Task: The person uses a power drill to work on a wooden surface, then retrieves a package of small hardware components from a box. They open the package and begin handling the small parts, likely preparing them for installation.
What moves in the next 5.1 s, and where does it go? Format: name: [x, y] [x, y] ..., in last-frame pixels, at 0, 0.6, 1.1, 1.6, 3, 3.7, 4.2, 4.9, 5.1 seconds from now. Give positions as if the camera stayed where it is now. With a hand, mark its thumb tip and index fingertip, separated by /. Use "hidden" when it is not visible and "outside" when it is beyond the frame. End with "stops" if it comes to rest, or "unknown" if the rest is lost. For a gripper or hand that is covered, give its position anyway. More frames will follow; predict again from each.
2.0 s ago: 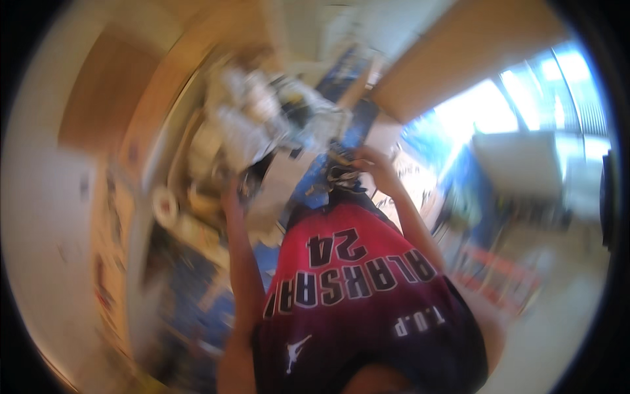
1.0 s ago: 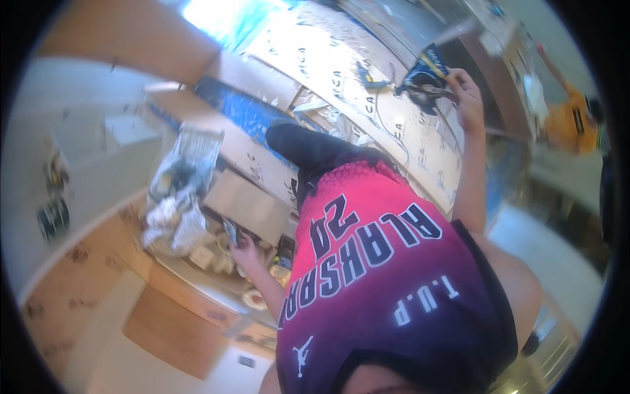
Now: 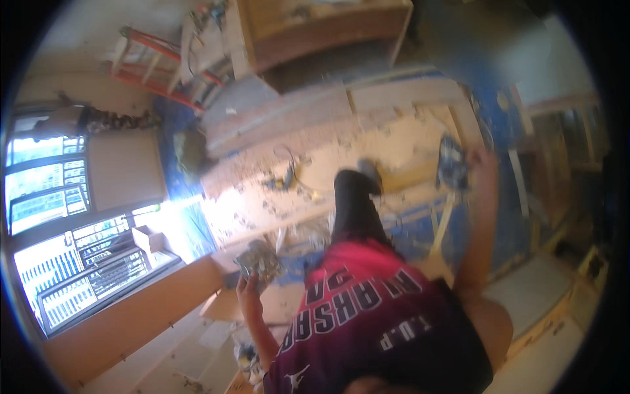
clear and light-blue bag of metal hinges: [258, 262] [253, 337] [269, 292] [255, 325] [339, 281] [308, 266] [297, 262] [294, 247] [293, 247]
dark blue hinge packet with yellow stripe: [452, 164] [227, 325] [249, 261] [266, 314] [340, 270] [307, 257] [287, 260] [302, 260] [302, 260]
combination square with steel ruler: hidden [252, 77] [252, 77] [252, 77] [406, 198] [337, 222] [331, 231] stops
yellow pencil: hidden hidden hidden hidden hidden [349, 220] [345, 225] [337, 224] [327, 220]
left hand: [255, 275]/[253, 266] [221, 338]/[216, 323] [236, 263]/[247, 253] [240, 304]/[247, 299] [328, 283]/[328, 279] [292, 264]/[297, 266] [283, 257]/[283, 261] [278, 242]/[277, 244] [282, 245]/[279, 247]
right hand: [465, 158]/[465, 157] [232, 340]/[237, 334] [238, 187]/[238, 175] [298, 78]/[300, 75] [410, 206]/[407, 206] [347, 227]/[345, 227] [343, 233]/[342, 232] [338, 224]/[335, 222] [331, 219]/[327, 218]

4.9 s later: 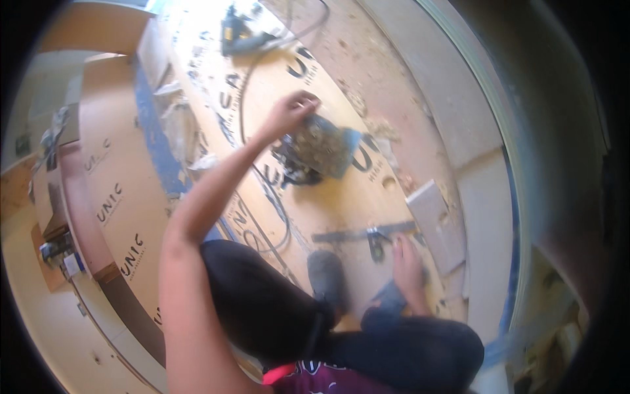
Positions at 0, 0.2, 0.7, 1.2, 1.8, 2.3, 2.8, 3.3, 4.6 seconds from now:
clear and light-blue bag of metal hinges: [321, 147] [321, 145] [329, 144] [334, 133] stops
dark blue hinge packet with yellow stripe: [298, 171] [298, 171] [298, 171] [304, 166] [305, 217] [315, 218] [319, 216] [313, 217] [358, 253]
yellow pencil: [396, 239] [404, 216] hidden hidden [372, 215] stops
left hand: [317, 105]/[315, 104] [311, 118]/[310, 111] [307, 120]/[314, 116] [309, 181]/[305, 163] [302, 226]/[302, 191] [308, 217]/[317, 207] [310, 215]/[320, 206] [307, 207]/[320, 202] [330, 252]/[330, 248]
right hand: [397, 244]/[400, 233] [405, 228]/[407, 213] [373, 202]/[372, 189] [358, 191]/[353, 181] [319, 219]/[313, 211] [333, 214]/[326, 210] [332, 207]/[327, 201] [331, 206]/[325, 201] [376, 272]/[384, 269]

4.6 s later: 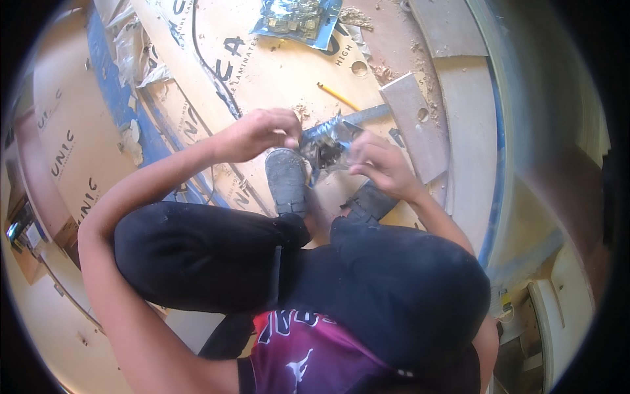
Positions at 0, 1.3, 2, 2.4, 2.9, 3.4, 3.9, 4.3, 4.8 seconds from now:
dark blue hinge packet with yellow stripe: [328, 146] [260, 88] [281, 105] stops
metal cabinet hinge: hidden [242, 58] [297, 75] [320, 80] [321, 82] [330, 84] [309, 80] [370, 58] [400, 50]
left hand: [292, 145]/[291, 139] [238, 50]/[237, 47] [285, 63]/[283, 60] [304, 91]/[308, 66] [317, 94]/[318, 69] [314, 102]/[322, 66] [294, 83]/[288, 60] [324, 67]/[323, 52] [337, 82]/[348, 62]
right hand: [351, 170]/[361, 167] [289, 96]/[271, 86] [289, 79]/[300, 74] [323, 83]/[317, 73] [330, 90]/[329, 68] [334, 98]/[336, 75] [325, 101]/[336, 80] [394, 58]/[380, 42] [426, 65]/[415, 43]

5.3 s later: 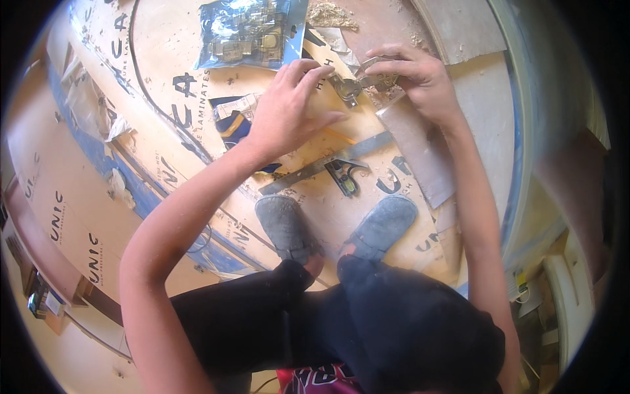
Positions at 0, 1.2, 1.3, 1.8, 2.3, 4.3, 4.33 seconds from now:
metal cabinet hinge: [362, 83] [357, 78] [357, 79] [350, 83] [345, 88] [366, 81] [366, 81]
left hand: [338, 111]/[330, 68] [349, 102]/[338, 75] [348, 102]/[338, 74] [346, 102]/[333, 73] [347, 105]/[334, 82] [348, 87]/[327, 64] [346, 81]/[326, 58]
right hand: [403, 79]/[371, 67] [381, 78]/[378, 56] [375, 83]/[372, 59] [355, 90]/[341, 70] [357, 93]/[340, 79] [393, 126]/[401, 100] [393, 132]/[400, 106]

